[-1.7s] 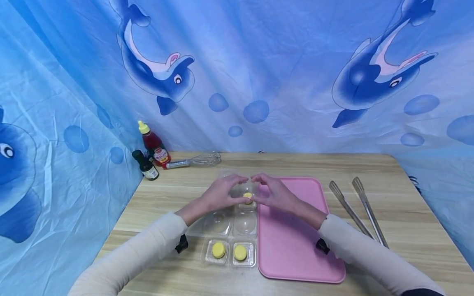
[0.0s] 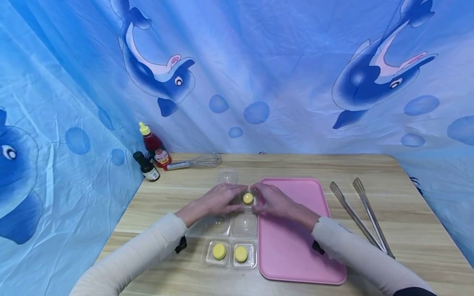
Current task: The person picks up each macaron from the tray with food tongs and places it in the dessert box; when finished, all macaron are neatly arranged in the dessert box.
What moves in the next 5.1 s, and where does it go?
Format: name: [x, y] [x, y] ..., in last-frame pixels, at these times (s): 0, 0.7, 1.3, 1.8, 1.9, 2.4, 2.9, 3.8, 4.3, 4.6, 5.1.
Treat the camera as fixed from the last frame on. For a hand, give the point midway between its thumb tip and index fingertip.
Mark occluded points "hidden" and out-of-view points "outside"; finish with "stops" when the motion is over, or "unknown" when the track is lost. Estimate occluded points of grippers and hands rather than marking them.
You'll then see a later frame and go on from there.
clear plastic dome lid: [228, 178] [228, 178] [228, 178] [228, 178] [228, 178] [228, 173] [228, 180] [229, 187] [225, 195] stops
left hand: [241, 199] [218, 169] [212, 174] [216, 175] [216, 174] [219, 171] [223, 181] [220, 187] [217, 195] stops
right hand: [248, 200] [243, 178] [235, 174] [230, 177] [230, 176] [228, 172] [233, 180] [233, 190] [226, 195] stops

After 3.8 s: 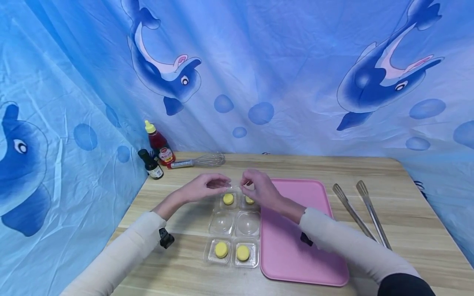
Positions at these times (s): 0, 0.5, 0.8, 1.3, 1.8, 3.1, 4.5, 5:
clear plastic dome lid: [233, 186] [229, 194] stops
left hand: [224, 186] [220, 194] [219, 196] [219, 197] [222, 197] [226, 199] [234, 225] [235, 223]
right hand: [237, 189] [229, 195] [228, 197] [227, 198] [227, 199] [228, 202] [254, 223] [254, 223]

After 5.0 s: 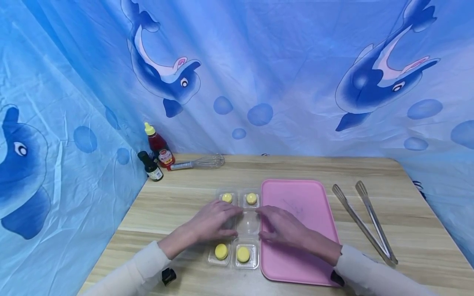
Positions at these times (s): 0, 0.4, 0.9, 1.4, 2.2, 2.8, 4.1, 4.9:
clear plastic dome lid: [248, 224] [249, 220] [251, 218] [251, 217] [246, 233] [245, 250] stops
left hand: [235, 224] [236, 220] [239, 216] [241, 214] [239, 236] [238, 253] [240, 258] [225, 225]
right hand: [254, 224] [255, 217] [259, 215] [260, 222] [248, 238] [249, 254] [248, 259] [241, 239]

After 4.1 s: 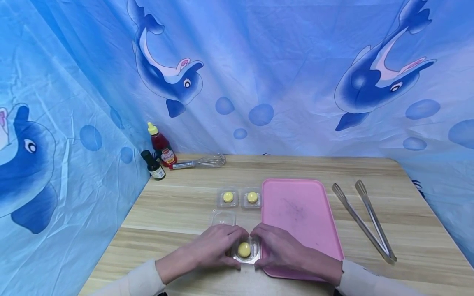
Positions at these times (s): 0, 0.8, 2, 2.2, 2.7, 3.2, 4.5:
left hand: [240, 255] [226, 222] [206, 221] [207, 222] [208, 220] [207, 215] [210, 223]
right hand: [249, 256] [242, 235] [226, 222] [225, 223] [224, 222] [226, 208] [216, 225]

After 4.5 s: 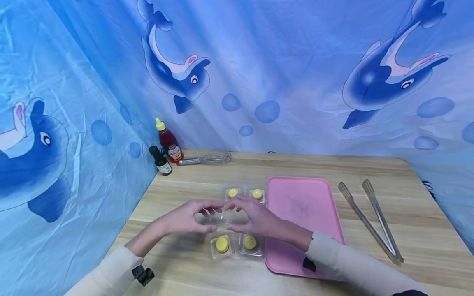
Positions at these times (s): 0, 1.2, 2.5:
clear plastic dome lid: [222, 219] [222, 241] [225, 238]
left hand: [216, 218] [213, 246] [216, 238]
right hand: [222, 221] [219, 242] [228, 237]

